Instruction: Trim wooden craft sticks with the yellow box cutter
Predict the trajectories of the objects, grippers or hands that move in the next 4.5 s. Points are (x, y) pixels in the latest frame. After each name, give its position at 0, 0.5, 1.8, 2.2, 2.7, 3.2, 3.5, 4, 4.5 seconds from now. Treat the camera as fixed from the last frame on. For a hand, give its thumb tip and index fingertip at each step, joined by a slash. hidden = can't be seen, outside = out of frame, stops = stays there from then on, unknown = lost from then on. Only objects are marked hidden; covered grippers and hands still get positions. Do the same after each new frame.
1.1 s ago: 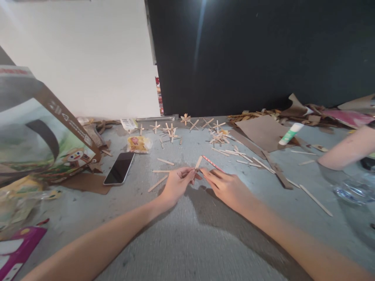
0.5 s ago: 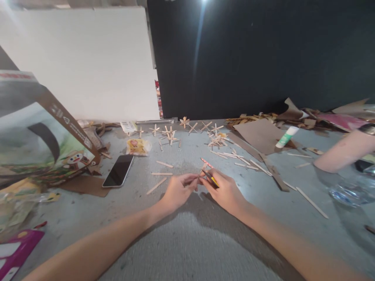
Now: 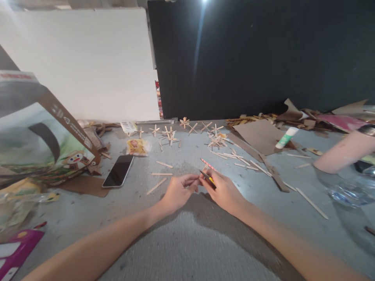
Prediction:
yellow and black box cutter: (210, 181) (211, 179) (209, 181) (216, 174) (219, 180) (213, 193) (217, 184) (216, 181) (207, 190)
wooden craft stick: (198, 177) (198, 177) (197, 177) (196, 169) (199, 181) (198, 192) (200, 198) stops
left hand: (201, 181)/(203, 181) (198, 181)/(203, 178) (201, 184)/(200, 174) (191, 175)/(194, 174) (193, 174)/(194, 169) (194, 180)/(195, 178) (195, 182)/(197, 176) (204, 198)/(197, 191) (206, 209)/(201, 191)
right hand: (203, 178)/(201, 180) (203, 178)/(201, 182) (202, 177)/(204, 185) (205, 173)/(207, 179) (203, 178)/(210, 187) (200, 193)/(207, 201) (208, 183)/(211, 187) (215, 181)/(214, 185) (211, 191)/(216, 193)

